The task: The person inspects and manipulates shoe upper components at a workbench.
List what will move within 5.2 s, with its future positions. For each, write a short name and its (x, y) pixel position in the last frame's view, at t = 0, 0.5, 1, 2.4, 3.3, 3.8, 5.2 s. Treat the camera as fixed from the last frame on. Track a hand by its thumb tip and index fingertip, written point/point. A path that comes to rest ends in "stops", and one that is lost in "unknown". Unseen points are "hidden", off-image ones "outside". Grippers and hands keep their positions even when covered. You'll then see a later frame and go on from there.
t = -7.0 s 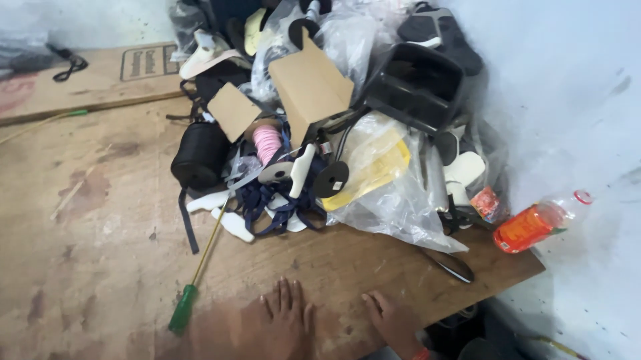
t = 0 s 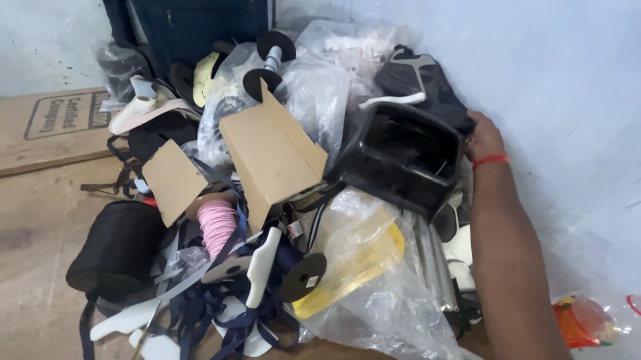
black and grey sneaker: (426, 88) (470, 78) (374, 197) (418, 146) (392, 127) (394, 130) (408, 129)
right hand: (472, 107)/(465, 114) (523, 128)/(529, 113) (445, 246)/(462, 212) (457, 181)/(472, 163) (461, 159)/(454, 154) (412, 172)/(473, 134) outside

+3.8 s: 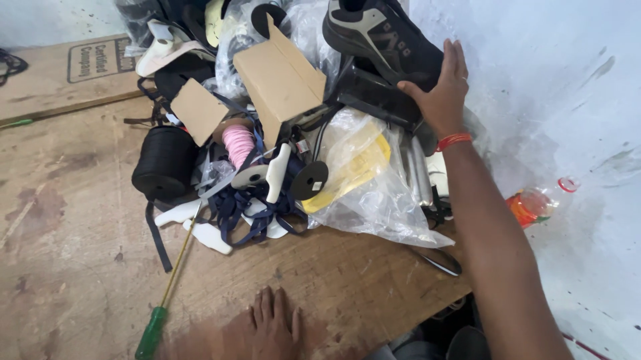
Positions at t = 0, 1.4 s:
black and grey sneaker: (386, 43) (399, 43)
right hand: (402, 82)/(453, 40) (359, 270)/(361, 267)

